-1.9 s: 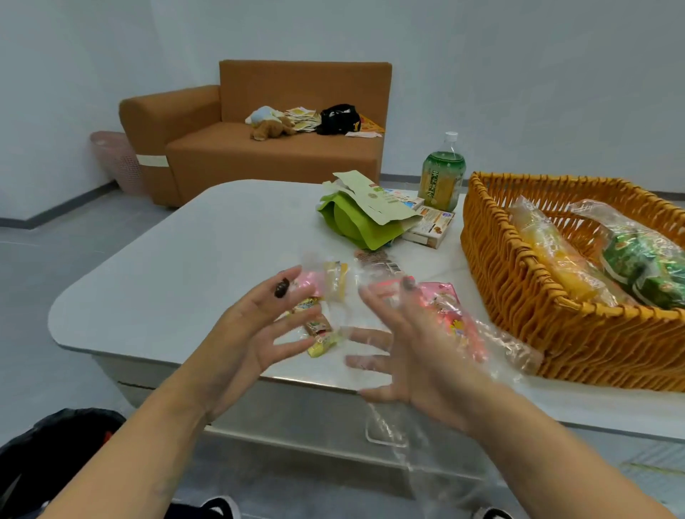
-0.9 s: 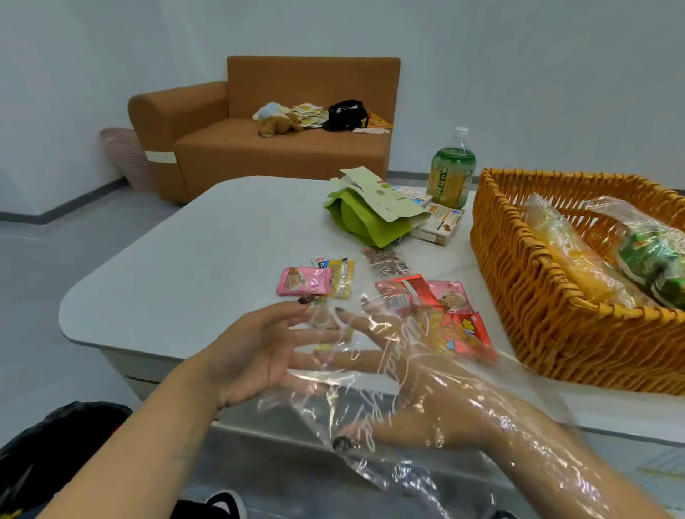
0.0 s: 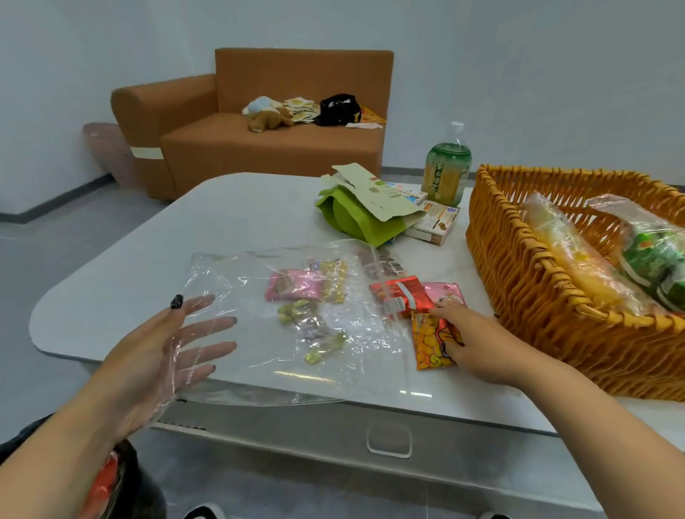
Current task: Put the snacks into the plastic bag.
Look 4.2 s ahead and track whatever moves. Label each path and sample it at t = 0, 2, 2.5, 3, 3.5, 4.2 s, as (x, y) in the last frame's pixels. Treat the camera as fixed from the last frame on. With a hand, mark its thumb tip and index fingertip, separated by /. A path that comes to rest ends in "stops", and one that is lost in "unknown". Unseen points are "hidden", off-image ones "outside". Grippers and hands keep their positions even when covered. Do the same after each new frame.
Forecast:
clear plastic bag: (291, 326) (425, 410) (355, 355) (300, 342) (268, 324) (277, 316)
red and orange snack packet: (435, 340) (312, 420) (252, 365) (208, 359) (187, 353) (211, 356)
red and orange snack packet: (401, 295) (401, 295) (401, 295) (385, 299) (406, 263) (419, 304)
left hand: (186, 297)/(221, 295) (315, 347)/(339, 358) (242, 320)/(271, 315) (187, 323)/(222, 317) (167, 318)/(202, 307) (181, 315)/(218, 306)
right hand: (445, 341)/(426, 302) (348, 381)/(332, 374) (404, 276)/(395, 269) (398, 319)/(390, 278) (393, 285)/(396, 277) (419, 323)/(432, 286)

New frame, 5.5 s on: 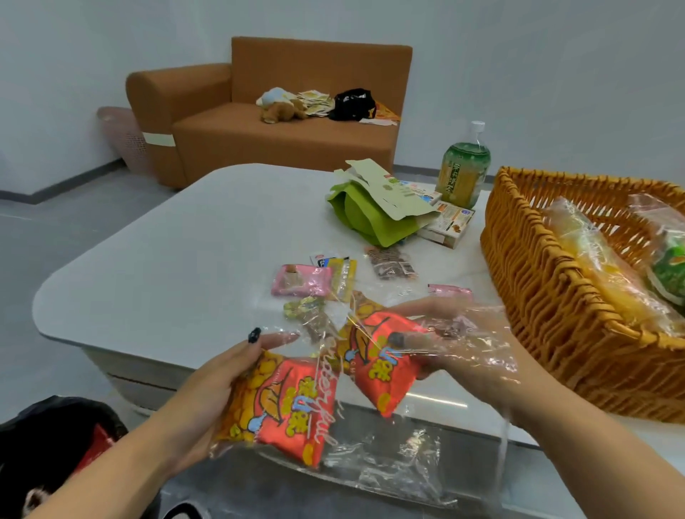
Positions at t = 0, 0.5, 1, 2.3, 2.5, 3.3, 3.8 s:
clear plastic bag: (375, 401) (414, 414) (418, 418) (250, 280) (268, 276) (373, 225) (369, 269)
red and orange snack packet: (278, 407) (313, 454) (320, 472) (239, 340) (250, 342) (338, 314) (284, 343)
red and orange snack packet: hidden (338, 356) (324, 379) (200, 292) (210, 288) (282, 230) (267, 249)
clear packet of brown snack: (390, 263) (390, 263) (390, 263) (388, 269) (395, 298) (409, 345) (463, 306)
left hand: (259, 342)/(288, 336) (313, 387)/(330, 372) (325, 382)/(330, 364) (211, 290)/(221, 296) (225, 285)/(235, 292) (294, 236)/(297, 234) (271, 259)/(290, 257)

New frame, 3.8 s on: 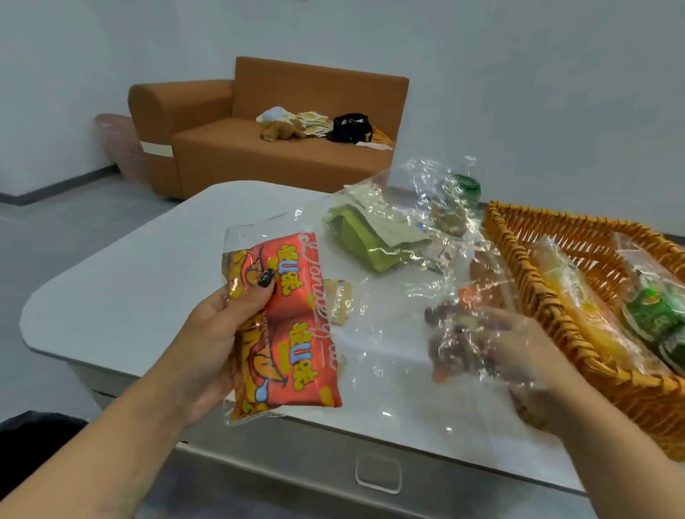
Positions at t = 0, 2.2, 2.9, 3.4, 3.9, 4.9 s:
clear plastic bag: (369, 300) (397, 404) (377, 417) (307, 321) (262, 293) (337, 353)
red and orange snack packet: (285, 369) (299, 444) (282, 456) (253, 378) (235, 362) (280, 404)
red and orange snack packet: (273, 276) (325, 351) (316, 367) (237, 308) (200, 300) (276, 323)
clear packet of brown snack: (455, 337) (371, 361) hidden hidden hidden hidden
pink snack packet: (448, 335) (448, 335) (448, 335) (440, 334) (434, 333) (407, 354)
left hand: (278, 288)/(294, 284) (315, 357)/(325, 343) (308, 374)/(312, 358) (241, 316)/(245, 314) (211, 302)/(216, 304) (291, 343)/(281, 324)
right hand: (458, 332)/(445, 322) (356, 400)/(348, 388) (331, 420)/(322, 397) (407, 296)/(403, 289) (429, 346)/(429, 328) (413, 356)/(395, 351)

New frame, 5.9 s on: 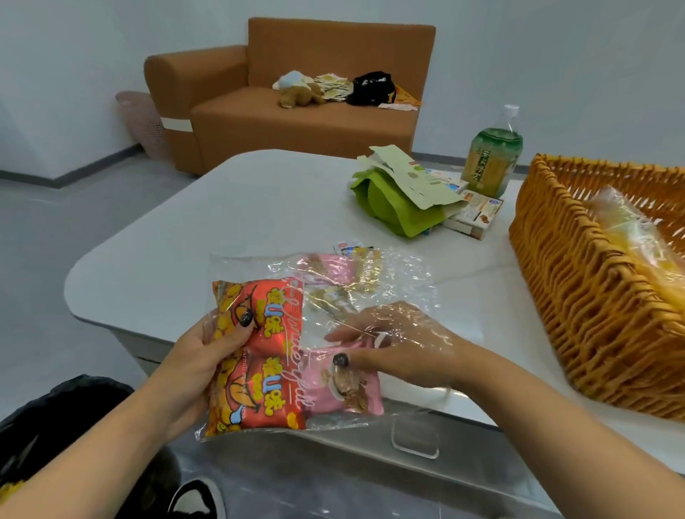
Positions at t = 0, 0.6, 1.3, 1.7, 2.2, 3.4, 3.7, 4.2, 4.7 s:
clear plastic bag: (326, 342) (256, 312) (348, 309) (366, 300) (373, 291) (355, 304) (343, 303) (336, 303) (337, 304)
red and orange snack packet: (257, 396) (210, 375) (286, 322) (302, 301) (314, 290) (302, 275) stops
red and orange snack packet: (260, 316) (200, 300) (312, 268) (344, 263) (351, 265) (350, 272) stops
pink snack packet: (340, 380) (284, 347) (358, 336) (369, 327) (406, 326) (314, 328) (311, 316) (315, 311) (321, 322)
pink snack packet: (325, 269) (322, 268) (435, 282) (448, 289) (449, 283) (377, 355) (360, 349) (353, 340) (346, 372)
green-edged snack packet: (337, 310) (346, 321) (474, 356) (486, 354) stops
yellow and blue snack packet: (366, 269) (357, 260) (492, 284) (500, 299) stops
white and black snack sachet: (346, 249) (398, 258) (449, 267) (458, 279) stops
left hand: (260, 343)/(268, 315) (195, 316)/(213, 303) (309, 271)/(314, 281) (347, 270)/(332, 276) (445, 363)/(405, 262) (314, 388)/(340, 313) (315, 383)/(340, 308) (308, 352)/(327, 291) (317, 353)/(311, 279)
right hand: (338, 354)/(325, 341) (330, 293)/(343, 263) (433, 304)/(437, 271) (458, 307)/(455, 295) (441, 289)/(459, 267) (369, 375)/(372, 338) (351, 360)/(355, 328) (342, 359)/(349, 326) (337, 395)/(344, 352)

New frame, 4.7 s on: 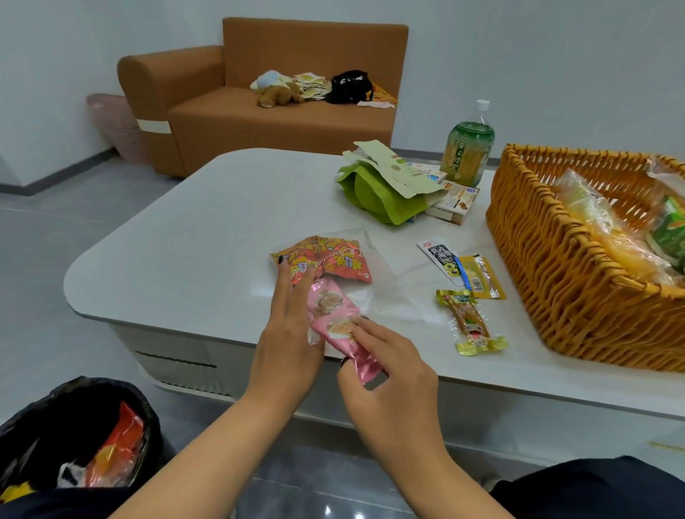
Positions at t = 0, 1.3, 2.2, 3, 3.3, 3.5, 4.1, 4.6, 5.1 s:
pink snack packet: (324, 300) (338, 300) (342, 304) stops
pink snack packet: (351, 340) (374, 288) (383, 295) stops
green-edged snack packet: (470, 321) (470, 321) (451, 336) (424, 338) (390, 353) (370, 328) (326, 284) (320, 287) (320, 287)
yellow and blue snack packet: (479, 276) (479, 276) (479, 276) (479, 276) (479, 276) (479, 276) (479, 276) (479, 276) (465, 268)
left hand: (320, 331)/(314, 262) (318, 327)/(327, 280) (391, 369)/(399, 354) (359, 344)/(359, 340) (328, 358)/(333, 311) (323, 326)/(329, 319) (327, 317)/(330, 311) (328, 333)/(330, 318) (328, 340)/(332, 319)
right hand: (344, 361)/(347, 324) (381, 331)/(370, 298) (446, 351)/(440, 301) (443, 343)/(438, 339) (409, 353)/(402, 353) (382, 344)/(375, 330) (342, 305)/(347, 298) (368, 319)/(357, 326) (448, 275)/(469, 253)

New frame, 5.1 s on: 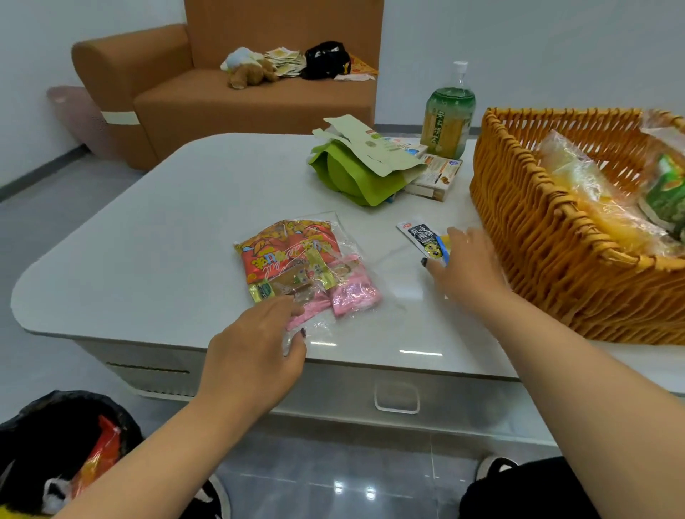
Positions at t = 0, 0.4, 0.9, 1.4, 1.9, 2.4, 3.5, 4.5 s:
yellow and blue snack packet: (445, 248) (437, 258) (392, 376) (336, 297) (332, 271) (331, 266) (333, 273) (333, 273)
white and black snack sachet: (423, 240) (423, 240) (423, 240) (423, 240) (423, 240) (423, 240) (428, 264) (382, 363)
left hand: (296, 338)/(300, 315) (298, 334)/(299, 306) (305, 321)/(315, 295) (296, 312)/(307, 290) (289, 312)/(300, 293) (291, 314)/(304, 297) (306, 322)/(284, 242) (295, 308)/(241, 223)
right hand: (428, 257)/(450, 231) (462, 269)/(455, 257) (400, 349)/(413, 362) (334, 330)/(320, 308) (331, 303)/(329, 294) (341, 308)/(329, 299) (399, 312)/(408, 268) (408, 378)/(395, 379)

